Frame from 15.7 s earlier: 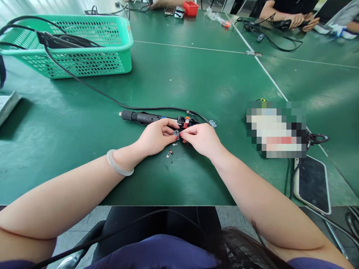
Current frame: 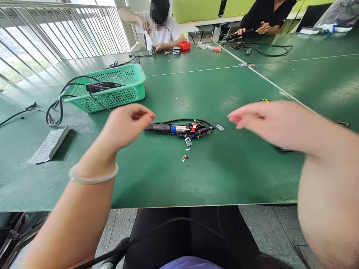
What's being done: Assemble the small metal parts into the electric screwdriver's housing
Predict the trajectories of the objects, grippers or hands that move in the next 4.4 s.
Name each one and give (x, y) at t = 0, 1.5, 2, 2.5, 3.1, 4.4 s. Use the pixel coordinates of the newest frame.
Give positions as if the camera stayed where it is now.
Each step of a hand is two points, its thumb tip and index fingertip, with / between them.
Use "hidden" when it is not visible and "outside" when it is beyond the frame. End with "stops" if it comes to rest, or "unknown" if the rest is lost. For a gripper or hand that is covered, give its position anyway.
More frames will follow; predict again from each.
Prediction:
tiny silver metal piece: (187, 149) (189, 137) hidden hidden hidden (191, 133)
left hand: (151, 113)/(151, 116) (187, 138)/(189, 138) stops
right hand: (233, 118)/(233, 120) (191, 138)/(191, 141) (189, 138)/(193, 144) (190, 134)/(196, 141) (192, 138)/(191, 142) (193, 131)/(194, 136)

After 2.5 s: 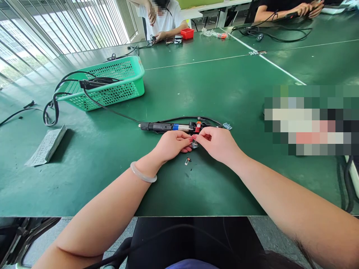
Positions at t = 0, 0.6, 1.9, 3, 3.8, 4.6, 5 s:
right hand: (194, 136)/(201, 143) (197, 140)/(195, 143) (197, 132)/(199, 137) (199, 140)/(194, 142) stops

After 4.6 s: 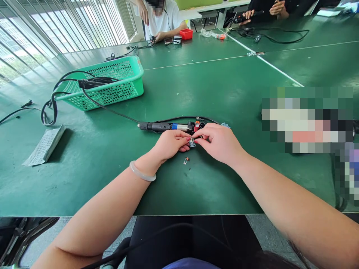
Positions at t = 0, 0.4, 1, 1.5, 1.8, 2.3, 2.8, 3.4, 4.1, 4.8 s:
small copper contact piece: (187, 158) (187, 158) (187, 158) (187, 158) (187, 158) (187, 158) (188, 158) (188, 158) (189, 159) (193, 142)
right hand: (197, 140)/(192, 139) (198, 139)/(191, 140) (197, 139)/(192, 142) (198, 135)/(194, 138) (193, 160)/(191, 159) (195, 156)/(190, 159) (191, 157)/(190, 160) (191, 157)/(191, 162) (192, 158)/(190, 163) (197, 142)/(194, 147)

